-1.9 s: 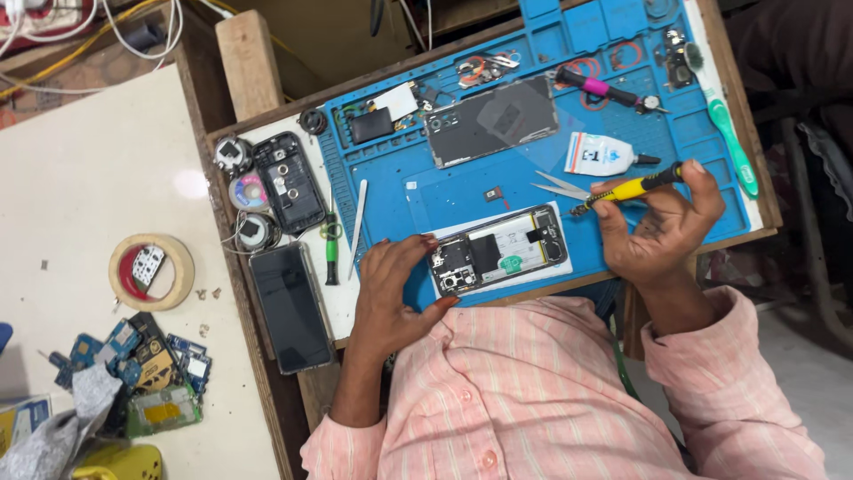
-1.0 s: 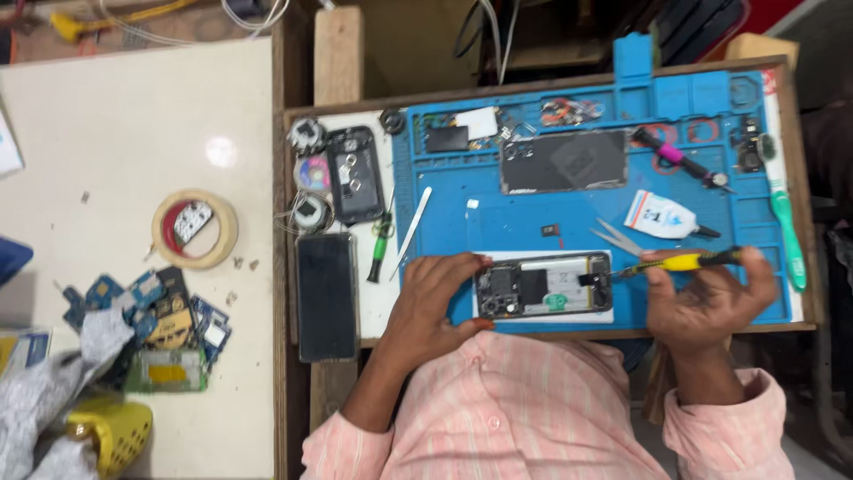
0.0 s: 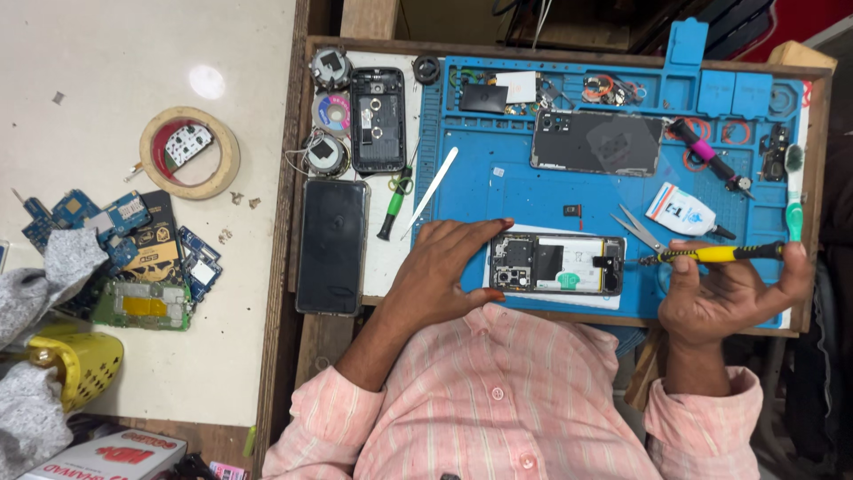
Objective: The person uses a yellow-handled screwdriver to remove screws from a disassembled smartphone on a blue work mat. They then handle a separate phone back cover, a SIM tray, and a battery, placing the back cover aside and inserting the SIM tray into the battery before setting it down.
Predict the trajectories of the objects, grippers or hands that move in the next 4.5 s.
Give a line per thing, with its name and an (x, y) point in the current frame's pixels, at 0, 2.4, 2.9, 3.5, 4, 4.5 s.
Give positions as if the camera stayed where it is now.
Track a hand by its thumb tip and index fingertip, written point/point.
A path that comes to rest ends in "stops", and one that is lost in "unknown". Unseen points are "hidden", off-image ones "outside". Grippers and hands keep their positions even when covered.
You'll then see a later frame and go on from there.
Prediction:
yellow-handled screwdriver: (714, 253) (656, 228) (660, 234) (694, 238) (723, 231) (724, 203)
right hand: (686, 256)/(791, 243) (633, 235)/(710, 213) (633, 240)/(712, 219) (666, 242)/(766, 232) (690, 232)/(800, 226) (697, 202)/(800, 195)

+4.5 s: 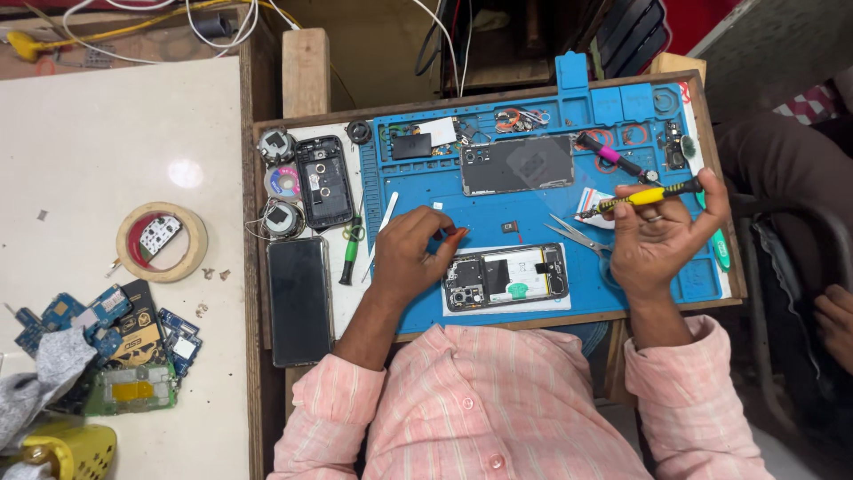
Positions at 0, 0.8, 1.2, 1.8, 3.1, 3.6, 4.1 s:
yellow-handled screwdriver: (645, 196) (613, 213) (600, 217) (599, 214) (565, 197) (569, 201) (640, 205)
left hand: (464, 231)/(450, 228) (478, 241)/(467, 230) (520, 256)/(509, 240) (520, 255)/(513, 247) (512, 230)/(509, 223) (512, 231)/(508, 224) (468, 216)/(451, 152)
right hand: (624, 199)/(703, 178) (590, 216)/(659, 195) (576, 223)/(643, 195) (576, 222)/(640, 190) (549, 208)/(600, 160) (551, 213)/(602, 168) (607, 212)/(680, 187)

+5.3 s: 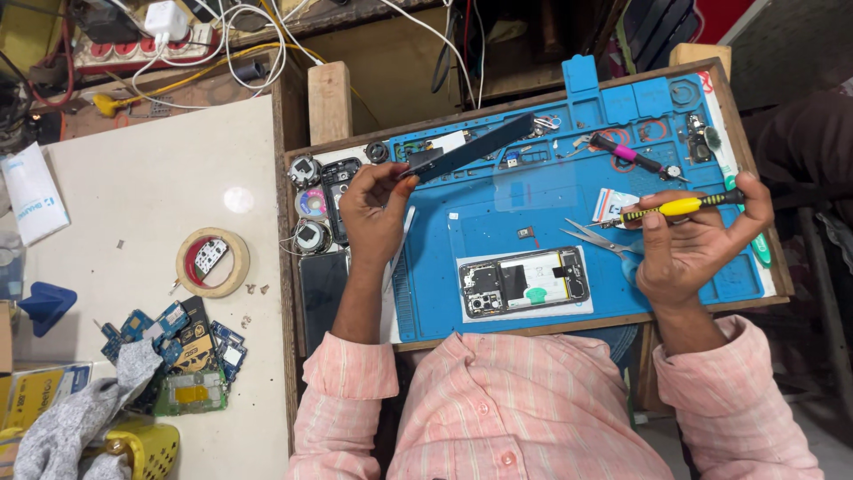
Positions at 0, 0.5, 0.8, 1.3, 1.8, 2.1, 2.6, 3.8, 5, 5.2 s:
yellow-handled screwdriver: (680, 207) (672, 206) (651, 201) (522, 198) (521, 218) (529, 217) (536, 216) (611, 167) (604, 173) (604, 173)
phone back cover (black inside, iridescent outside): (469, 149) (454, 136) (485, 159) (506, 169) (508, 169) (514, 167) (521, 169) (509, 175) stops
left hand: (412, 177)/(405, 166) (405, 175)/(394, 164) (430, 183)/(422, 171) (447, 186)/(441, 175) (457, 188)/(451, 175) (457, 186)/(449, 174) (463, 183)/(457, 164) (452, 180)/(450, 173) (442, 169)/(446, 166) (441, 168)/(446, 165)
right hand: (654, 213)/(735, 184) (646, 213)/(720, 183) (624, 207)/(705, 175) (517, 209)/(504, 165) (516, 221)/(505, 194) (520, 218)/(509, 188) (542, 208)/(526, 190) (573, 159)/(578, 149) (571, 179)/(577, 159) (575, 179)/(578, 155)

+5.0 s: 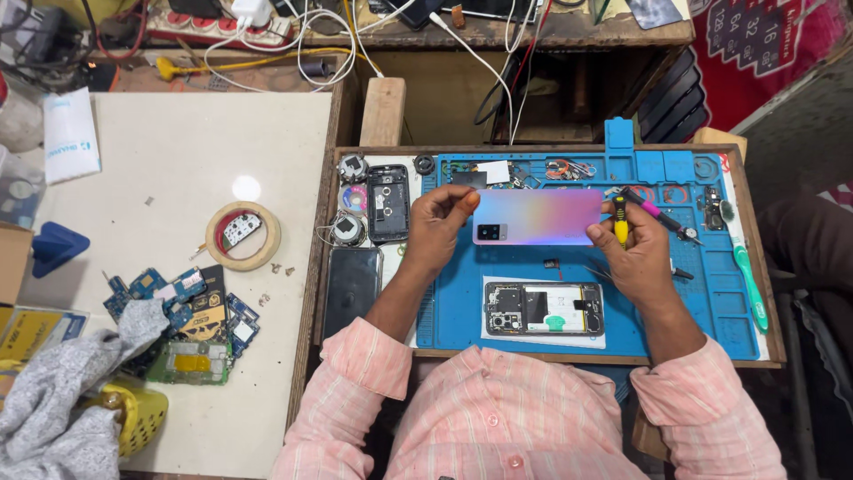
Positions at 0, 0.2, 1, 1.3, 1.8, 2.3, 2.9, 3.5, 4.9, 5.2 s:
yellow-handled screwdriver: (621, 229) (621, 229) (632, 240) (590, 286) (626, 248) (610, 240) (569, 256) (611, 233) (587, 245) (589, 245)
phone back cover (black inside, iridescent outside): (537, 217) (537, 215) (545, 215) (531, 226) (520, 213) (526, 221) (517, 203) (478, 183) (522, 207) (527, 207)
left hand: (477, 195)/(480, 194) (476, 195)/(480, 194) (490, 207)/(490, 185) (498, 216)/(479, 168) (497, 214)/(472, 161) (519, 233)/(521, 227) (516, 227)/(519, 223) (475, 194)/(470, 187) (505, 216)/(499, 195) (500, 207)/(503, 214)
right hand: (590, 229)/(598, 212) (594, 229)/(600, 208) (601, 229)/(608, 222) (588, 256)/(586, 249) (590, 239)/(583, 233) (574, 233)/(572, 231) (534, 256)/(547, 240) (587, 233)/(597, 221) (560, 244)/(561, 244) (563, 247)/(564, 250)

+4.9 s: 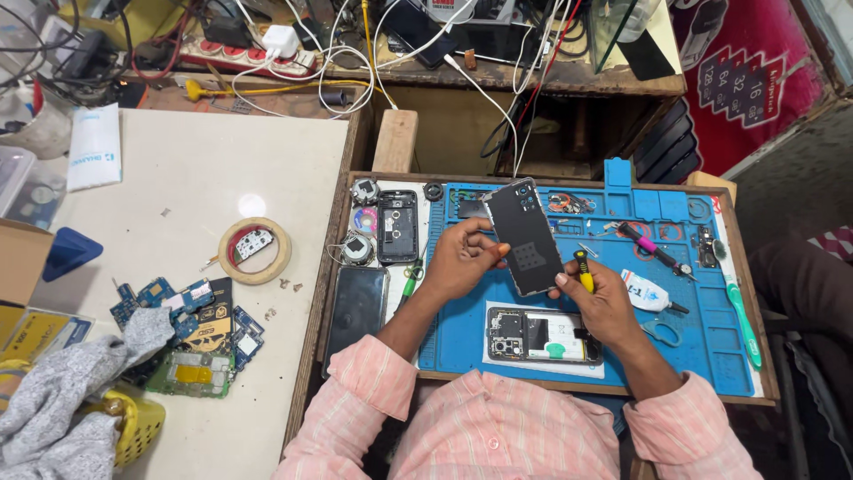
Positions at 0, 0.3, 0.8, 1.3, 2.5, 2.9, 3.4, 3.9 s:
yellow-handled screwdriver: (585, 279) (587, 279) (583, 282) (582, 277) (575, 278) (577, 278) (577, 277) (567, 277)
phone back cover (black inside, iridescent outside): (524, 239) (529, 239) (520, 253) (516, 255) (509, 257) (514, 253) (517, 252) (501, 248)
left hand: (507, 247)/(502, 227) (503, 238)/(505, 244) (472, 211)/(477, 213) (468, 220)/(472, 218) (458, 225)/(463, 222) (462, 224)/(463, 216) (466, 223)/(463, 216) (458, 222)/(452, 204)
right hand: (559, 277)/(560, 277) (563, 279)/(563, 283) (561, 283)/(564, 286) (560, 276)/(563, 276) (552, 277)/(557, 276) (553, 276)/(560, 275) (556, 274)/(560, 276) (542, 274)/(544, 272)

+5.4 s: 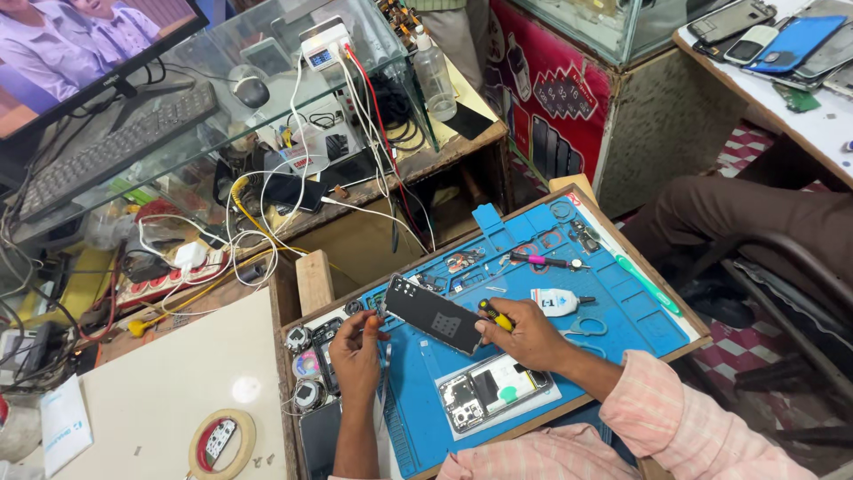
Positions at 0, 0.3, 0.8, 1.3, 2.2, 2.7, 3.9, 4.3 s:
yellow-handled screwdriver: (501, 320) (499, 326) (501, 331) (502, 331) (505, 319) (505, 319) (484, 326) (480, 333)
left hand: (374, 317)/(375, 311) (374, 318)/(375, 315) (374, 321)/(377, 320) (377, 322)/(379, 317) (436, 349)/(439, 344) (443, 352)/(446, 346) (438, 353)/(430, 317) (440, 348)/(445, 348)
right hand: (477, 326)/(481, 326) (475, 333)/(484, 333) (476, 340)/(488, 337) (479, 340)/(489, 338) (480, 329)/(483, 331) (488, 327)/(488, 331) (465, 339)/(473, 340) (466, 340)/(474, 332)

